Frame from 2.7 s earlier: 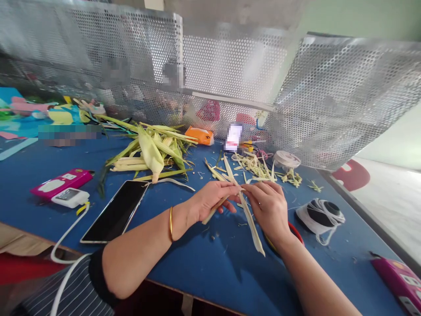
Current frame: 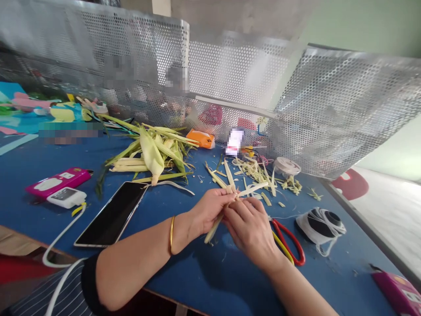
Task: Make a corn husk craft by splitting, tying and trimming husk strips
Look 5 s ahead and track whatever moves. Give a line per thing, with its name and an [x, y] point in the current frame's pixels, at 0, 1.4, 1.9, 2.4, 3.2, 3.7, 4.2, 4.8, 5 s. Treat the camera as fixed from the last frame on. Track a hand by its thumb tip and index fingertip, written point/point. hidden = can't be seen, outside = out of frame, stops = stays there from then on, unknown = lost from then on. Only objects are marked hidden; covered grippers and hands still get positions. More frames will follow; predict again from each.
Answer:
knotted corn husk strips: [234, 195] [233, 195] [242, 203] [235, 193] [240, 198] [239, 197] [241, 199] [245, 204] [247, 213]
left hand: [244, 197]/[242, 198] [237, 199]/[239, 198] [252, 216]/[247, 216] [239, 194]/[239, 199] [243, 200]/[242, 204] [241, 199]/[240, 201] [241, 202]/[241, 205] [243, 208]/[236, 219] [245, 219]/[239, 228]
right hand: [228, 214]/[225, 217] [247, 205]/[238, 206] [250, 199]/[257, 212] [252, 202]/[246, 198] [254, 191]/[251, 197] [248, 202]/[253, 209] [246, 201]/[248, 209] [248, 195]/[245, 197] [246, 200]/[250, 208]

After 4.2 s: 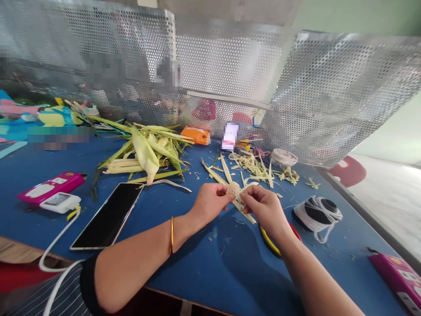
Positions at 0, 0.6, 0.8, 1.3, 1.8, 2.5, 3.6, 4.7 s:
knotted corn husk strips: [236, 192] [239, 197] [242, 206] [246, 211] [236, 194] [238, 202] [227, 185] [228, 184]
left hand: [236, 196]/[236, 199] [238, 202]/[231, 212] [240, 212]/[235, 221] [252, 219]/[241, 227] [243, 197]/[242, 205] [245, 205]/[240, 215] [241, 189]/[238, 193] [236, 187]/[232, 188]
right hand: [240, 194]/[243, 202] [241, 188]/[239, 190] [240, 193]/[244, 201] [247, 182]/[253, 197] [265, 175]/[263, 177] [244, 185]/[246, 193] [230, 198]/[232, 214] [231, 199]/[235, 213]

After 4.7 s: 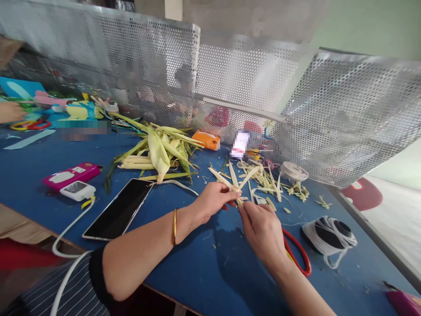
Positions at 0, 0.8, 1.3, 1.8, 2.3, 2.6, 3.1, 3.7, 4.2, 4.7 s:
knotted corn husk strips: [237, 192] [246, 223] [243, 201] [243, 205] [248, 213] [244, 206] [241, 189] [242, 194] [240, 195] [242, 201]
left hand: [246, 196]/[241, 196] [258, 227]/[250, 239] [250, 196]/[248, 205] [252, 209]/[247, 211] [255, 217]/[251, 226] [253, 199]/[253, 211] [251, 196]/[250, 192] [251, 196]/[249, 197] [250, 196]/[244, 201] [252, 199]/[245, 210]
right hand: [240, 207]/[243, 222] [246, 202]/[249, 215] [259, 197]/[258, 205] [255, 194]/[252, 205] [252, 196]/[251, 205] [259, 192]/[254, 196] [233, 206]/[231, 212] [236, 209]/[241, 224] [248, 203]/[247, 213] [263, 198]/[255, 203]

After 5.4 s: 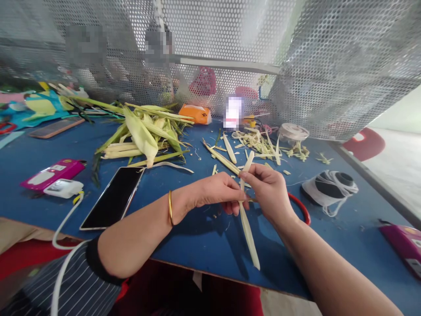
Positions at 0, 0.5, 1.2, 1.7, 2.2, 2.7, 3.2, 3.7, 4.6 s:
knotted corn husk strips: [242, 195] [232, 163] [234, 163] [229, 160] [245, 165] [243, 170] [241, 177] [234, 169] [230, 164]
left hand: [255, 199]/[249, 210] [238, 160]/[235, 167] [237, 165]/[240, 161] [232, 162]/[235, 158] [246, 180]/[244, 162] [244, 169]/[247, 175] [247, 176]/[246, 184] [238, 163]/[243, 171] [236, 160]/[237, 165]
right hand: [241, 172]/[246, 182] [240, 175]/[245, 189] [223, 180]/[226, 194] [221, 183]/[227, 201] [257, 158]/[258, 164] [254, 160]/[253, 166] [245, 165]/[247, 172] [255, 156]/[248, 164] [241, 173]/[241, 174]

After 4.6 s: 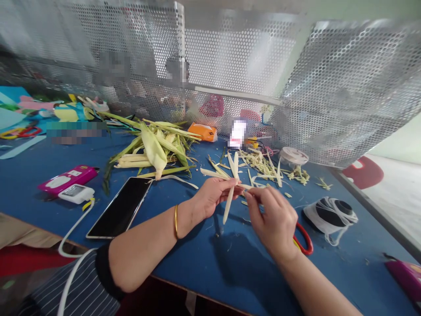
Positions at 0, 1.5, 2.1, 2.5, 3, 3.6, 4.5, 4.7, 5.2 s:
knotted corn husk strips: [236, 183] [238, 187] [238, 188] [243, 192] [232, 182] [245, 193] [242, 189] stops
left hand: [241, 180]/[242, 185] [236, 188]/[244, 184] [246, 189]/[245, 190] [249, 189]/[247, 190] [233, 182]/[234, 181] [249, 205]/[251, 205] [244, 189]/[245, 188] [244, 191]/[246, 192] [243, 191]/[246, 194]
right hand: [247, 193]/[246, 194] [245, 195]/[242, 196] [229, 210]/[223, 210] [250, 189]/[251, 195] [244, 195]/[234, 187] [252, 191]/[255, 200] [255, 186]/[250, 190] [254, 184]/[252, 192] [248, 191]/[252, 201]

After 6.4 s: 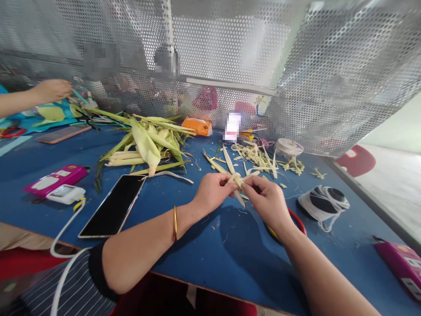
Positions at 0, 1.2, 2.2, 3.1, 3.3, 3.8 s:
knotted corn husk strips: [238, 183] [249, 203] [240, 196] [227, 175] [230, 176] [232, 176]
left hand: [239, 185]/[240, 186] [246, 212]/[242, 217] [251, 199]/[243, 209] [234, 172]/[235, 178] [241, 181]/[240, 184] [239, 175]/[239, 185]
right hand: [244, 185]/[248, 195] [252, 173]/[255, 184] [244, 177]/[248, 186] [239, 184]/[240, 193] [230, 188]/[230, 198] [230, 198]/[226, 207]

